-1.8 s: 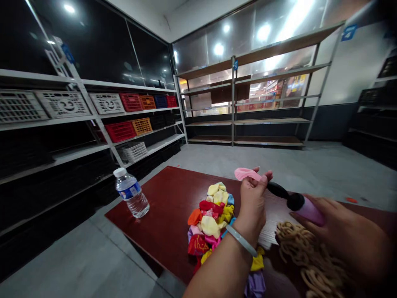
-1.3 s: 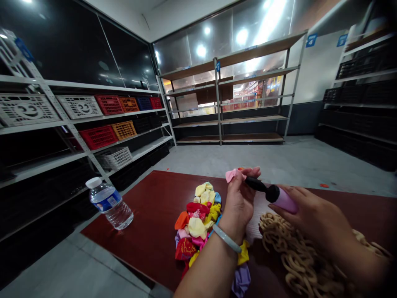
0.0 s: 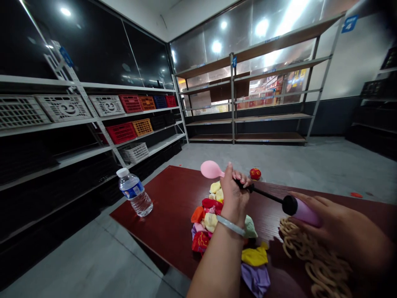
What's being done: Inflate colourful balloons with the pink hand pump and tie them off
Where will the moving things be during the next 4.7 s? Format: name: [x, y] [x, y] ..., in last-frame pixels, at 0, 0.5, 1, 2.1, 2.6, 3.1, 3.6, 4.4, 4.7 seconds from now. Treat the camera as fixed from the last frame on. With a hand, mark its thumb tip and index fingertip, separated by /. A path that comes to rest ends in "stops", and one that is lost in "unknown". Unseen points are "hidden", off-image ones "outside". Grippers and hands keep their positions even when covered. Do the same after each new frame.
pink balloon: [210, 170] [213, 173] [233, 175] [230, 171] [221, 175] [227, 173] [203, 173] [204, 170] [207, 172]
pink hand pump: [304, 212] hidden hidden [305, 211] [322, 211] [312, 211] [324, 211] [323, 210] [332, 210]
left hand: [230, 161]/[234, 177] [229, 165]/[237, 181] [254, 169]/[261, 188] [255, 169]/[261, 186] [246, 169]/[252, 184] [253, 170]/[259, 186] [225, 163]/[232, 180] [230, 163]/[236, 179] [231, 163]/[237, 180]

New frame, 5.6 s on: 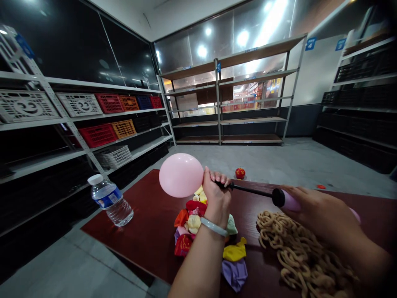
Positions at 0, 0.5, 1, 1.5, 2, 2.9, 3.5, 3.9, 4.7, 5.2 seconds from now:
pink balloon: [181, 175] [206, 179] [189, 172] [200, 178] [190, 173] [204, 177] [178, 174] [205, 175] [172, 178] [204, 176]
pink hand pump: [293, 202] [285, 207] [285, 206] [285, 206] [283, 205] [279, 208] [294, 204] [284, 208] [295, 203] [284, 208]
left hand: [207, 165]/[213, 180] [233, 175]/[239, 188] [218, 167]/[224, 181] [231, 173]/[239, 188] [221, 168]/[226, 182] [234, 174]/[244, 190] [210, 165]/[217, 179] [237, 174]/[246, 189] [205, 165]/[212, 179] [239, 175]/[247, 190]

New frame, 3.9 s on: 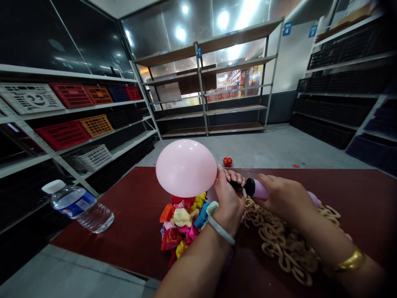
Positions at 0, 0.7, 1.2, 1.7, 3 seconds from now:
pink balloon: [186, 168] [149, 174] [185, 169] [156, 171] [187, 166]
pink hand pump: [264, 190] [273, 185] [263, 190] [268, 186] [263, 193]
left hand: [219, 163]/[228, 177] [186, 157]/[193, 171] [221, 164]/[229, 177] [197, 157]/[204, 170] [220, 164]/[226, 176]
right hand: [256, 193]/[258, 183] [265, 188]/[262, 175] [255, 194]/[258, 185] [258, 192]/[258, 180] [257, 194]/[243, 179]

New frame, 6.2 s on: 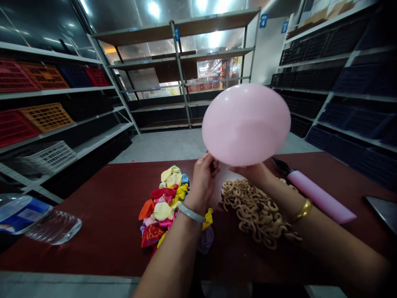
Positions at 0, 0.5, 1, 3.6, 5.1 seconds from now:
pink balloon: [246, 124] [221, 146] [199, 125] [213, 135] [213, 126]
tan elastic band: hidden hidden [229, 167] [230, 159] hidden
left hand: [218, 153]/[217, 163] [211, 151]/[210, 156] [209, 151]/[209, 156] [213, 150]/[215, 158] [218, 154]/[213, 161]

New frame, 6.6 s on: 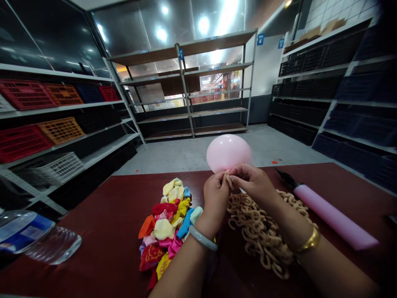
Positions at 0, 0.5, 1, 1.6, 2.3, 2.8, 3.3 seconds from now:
pink balloon: [229, 154] [224, 150] [227, 146] [226, 147] [224, 147] [222, 154] [224, 153]
tan elastic band: [228, 178] [231, 178] [229, 179] [229, 178] [231, 177] [245, 176] [234, 179]
left hand: [229, 175]/[235, 177] [230, 174]/[237, 178] [230, 174]/[234, 174] [231, 174]/[235, 176] [233, 176]/[236, 179] [244, 179]/[248, 188] [238, 180]/[240, 183]
right hand: [229, 178]/[229, 176] [233, 175]/[236, 177] [234, 175]/[235, 176] [232, 176]/[231, 174] [236, 173]/[238, 177] [247, 166]/[248, 168] [232, 168]/[232, 178]

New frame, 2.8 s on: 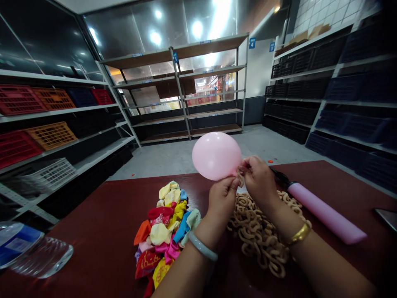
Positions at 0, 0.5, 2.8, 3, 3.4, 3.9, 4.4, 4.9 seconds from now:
pink hand pump: [319, 209] [319, 209] [320, 209] [306, 194] [230, 191] [238, 191] [241, 191] [244, 188]
pale green balloon: [193, 219] [193, 219] [215, 174] [201, 173] [179, 172] [188, 171] [195, 173] [199, 171]
tan elastic band: [239, 177] [230, 180] hidden hidden hidden hidden hidden hidden
left hand: [239, 180]/[243, 188] [234, 181]/[235, 184] [216, 170]/[219, 169] [199, 169]/[201, 168] [180, 167]/[181, 165] [195, 165]/[198, 166] [205, 166]/[207, 167] [214, 168]/[215, 165]
right hand: [241, 167]/[242, 169] [227, 169]/[228, 179] [295, 198]/[296, 188] [291, 188]/[295, 182] [224, 193]/[224, 173] [229, 195]/[230, 176] [231, 195]/[231, 176] [233, 192]/[232, 173]

